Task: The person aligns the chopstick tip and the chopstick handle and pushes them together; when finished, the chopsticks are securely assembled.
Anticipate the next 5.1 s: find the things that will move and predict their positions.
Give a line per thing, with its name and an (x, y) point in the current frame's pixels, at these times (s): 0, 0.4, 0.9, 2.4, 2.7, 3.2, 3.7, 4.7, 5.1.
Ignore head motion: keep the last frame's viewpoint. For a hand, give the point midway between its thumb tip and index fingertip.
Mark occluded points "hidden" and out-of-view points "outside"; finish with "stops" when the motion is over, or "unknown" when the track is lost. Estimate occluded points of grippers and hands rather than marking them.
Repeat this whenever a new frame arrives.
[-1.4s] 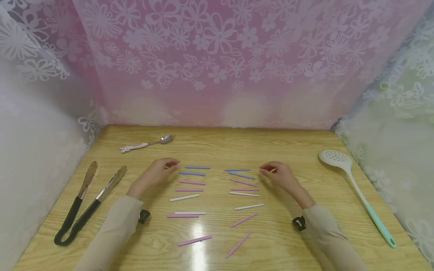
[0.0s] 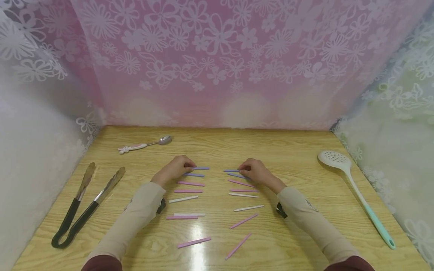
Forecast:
blue chopstick half: (236, 171) (234, 165) (229, 165) (229, 167) (229, 166) (228, 166) (228, 164) (227, 169) (227, 169)
left hand: (199, 168) (203, 165) (205, 166) (210, 167) (209, 167) (207, 166) (205, 164) (204, 168) (203, 168)
right hand: (244, 171) (241, 167) (238, 166) (235, 168) (235, 167) (234, 167) (237, 164) (235, 170) (235, 170)

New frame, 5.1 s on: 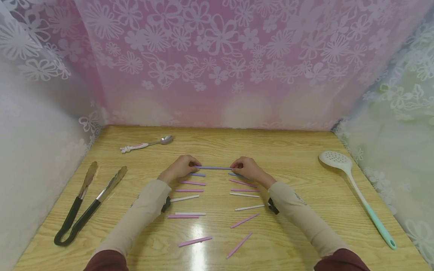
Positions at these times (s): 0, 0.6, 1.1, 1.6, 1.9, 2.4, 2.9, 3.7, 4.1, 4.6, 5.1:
blue chopstick half: (194, 175) (194, 175) (194, 175) (194, 174) (194, 175) (195, 173) (205, 174) stops
left hand: (205, 168) (201, 165) (195, 171) (196, 174) (196, 175) (198, 173) (207, 174) (208, 175) (210, 175) stops
right hand: (236, 170) (238, 166) (244, 173) (245, 176) (245, 176) (244, 175) (236, 175) stops

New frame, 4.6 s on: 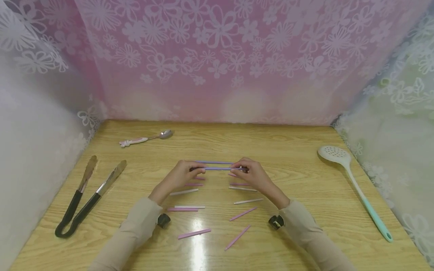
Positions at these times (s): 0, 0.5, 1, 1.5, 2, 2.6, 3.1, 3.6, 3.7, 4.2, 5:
left hand: (210, 170) (211, 171) (212, 171) (209, 168) (203, 169) (202, 168) (201, 168) (201, 169) (200, 168) (194, 168) (194, 177)
right hand: (235, 170) (235, 171) (236, 172) (237, 169) (240, 171) (237, 169) (237, 170) (237, 170) (237, 170) (242, 169) (245, 177)

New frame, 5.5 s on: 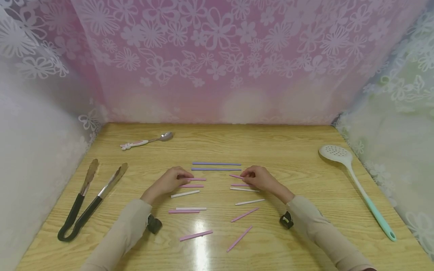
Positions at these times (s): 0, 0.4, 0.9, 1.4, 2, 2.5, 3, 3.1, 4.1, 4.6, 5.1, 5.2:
pink chopstick half: (193, 179) (199, 177) (206, 175) (206, 175) (206, 175) (206, 178) (206, 180) (206, 180) (206, 179) (206, 178) (207, 182) (206, 183)
pink chopstick half: (241, 178) (240, 177) (232, 176) (231, 175) (231, 176) (231, 178) (231, 179) (231, 179) (230, 179) (229, 179) (231, 183) (230, 183)
left hand: (196, 179) (201, 177) (207, 176) (205, 176) (206, 177) (208, 179) (209, 181) (208, 181) (208, 179) (207, 178) (210, 183) (211, 183)
right hand: (247, 178) (243, 177) (237, 178) (238, 177) (238, 178) (236, 179) (236, 180) (237, 181) (235, 181) (235, 182) (238, 184) (240, 184)

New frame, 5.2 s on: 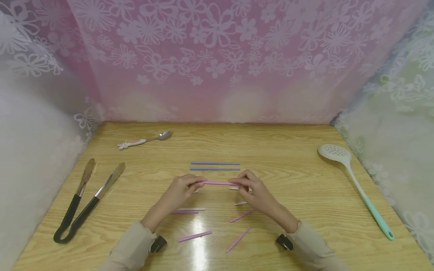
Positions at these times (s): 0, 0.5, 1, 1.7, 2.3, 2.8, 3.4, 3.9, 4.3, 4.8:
pink chopstick half: (230, 184) (230, 182) (230, 178) stops
left hand: (210, 183) (205, 182) (199, 177) (200, 175) (199, 175) (199, 175) (189, 177) (189, 185) stops
right hand: (239, 184) (240, 183) (238, 179) (237, 175) (236, 175) (237, 175) (243, 175) (248, 183) stops

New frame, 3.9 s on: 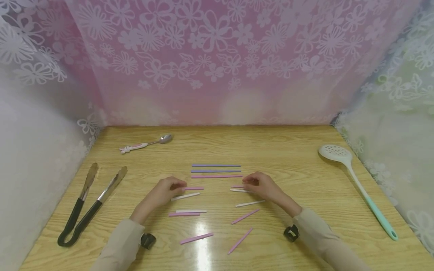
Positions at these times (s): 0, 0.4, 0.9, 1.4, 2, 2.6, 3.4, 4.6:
pink chopstick half: (191, 188) (191, 189) (191, 187) (200, 184) (207, 183) (205, 186) stops
pink chopstick half: (243, 187) (243, 187) (243, 186) (239, 182) (234, 183) (232, 185) stops
left hand: (190, 187) (191, 188) (192, 188) (201, 184) (207, 185) (208, 186) (209, 186) (201, 185)
right hand: (248, 184) (249, 186) (249, 187) (243, 183) (239, 184) (237, 185) (237, 188) (240, 185)

